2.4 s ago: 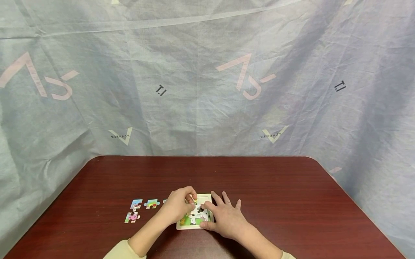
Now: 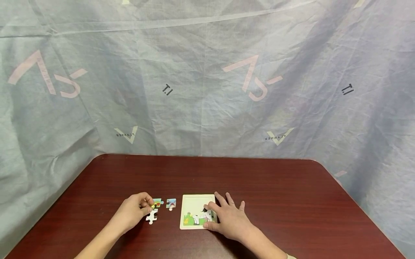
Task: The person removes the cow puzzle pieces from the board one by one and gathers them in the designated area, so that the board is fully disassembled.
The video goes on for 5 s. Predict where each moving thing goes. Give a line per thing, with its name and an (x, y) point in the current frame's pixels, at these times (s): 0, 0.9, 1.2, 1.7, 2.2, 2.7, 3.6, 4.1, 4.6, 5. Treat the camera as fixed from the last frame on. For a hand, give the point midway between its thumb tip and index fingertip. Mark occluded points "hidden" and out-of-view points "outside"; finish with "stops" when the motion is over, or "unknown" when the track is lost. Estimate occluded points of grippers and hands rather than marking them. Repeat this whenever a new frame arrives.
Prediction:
left hand: (155, 208) (154, 206) (157, 205) (165, 203) (183, 201) (196, 204) (208, 208) (209, 209) (209, 209) (208, 206)

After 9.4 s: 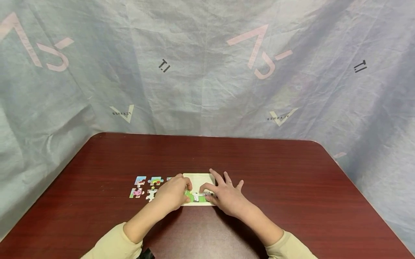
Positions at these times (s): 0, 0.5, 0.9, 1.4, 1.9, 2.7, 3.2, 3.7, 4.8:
green and yellow corner puzzle piece: (188, 196) (188, 197) (188, 196) (186, 194) (168, 193) (142, 201) (132, 207) (130, 208) (130, 209)
left hand: (192, 197) (193, 197) (192, 196) (189, 189) (172, 187) (146, 194) (136, 199) (133, 200) (170, 191)

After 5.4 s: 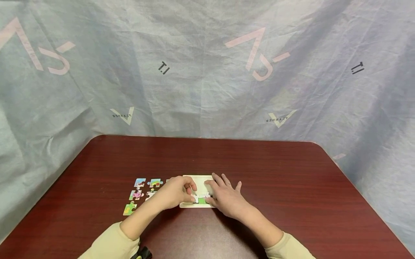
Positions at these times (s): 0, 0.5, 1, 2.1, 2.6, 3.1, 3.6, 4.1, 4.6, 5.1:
cow front legs and grass puzzle piece: (199, 200) (200, 200) (200, 200) (196, 197) (178, 197) (156, 205) (147, 211) stops
left hand: (197, 197) (199, 201) (199, 200) (194, 194) (177, 193) (156, 199) (147, 205) (146, 206) (152, 201) (158, 199)

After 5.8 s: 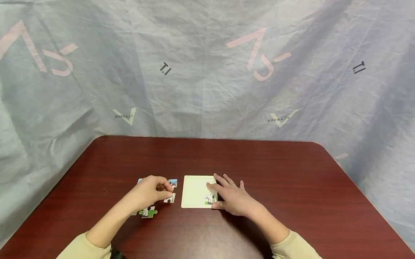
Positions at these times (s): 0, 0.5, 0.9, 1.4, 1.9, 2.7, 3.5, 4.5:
cow hind legs corner puzzle piece: (209, 199) (209, 199) (209, 199) (210, 199) (211, 197) (203, 195) (181, 198) (167, 206)
left hand: (174, 195) (190, 193) (204, 198) (210, 201) (210, 199) (204, 194) (179, 197) (167, 205)

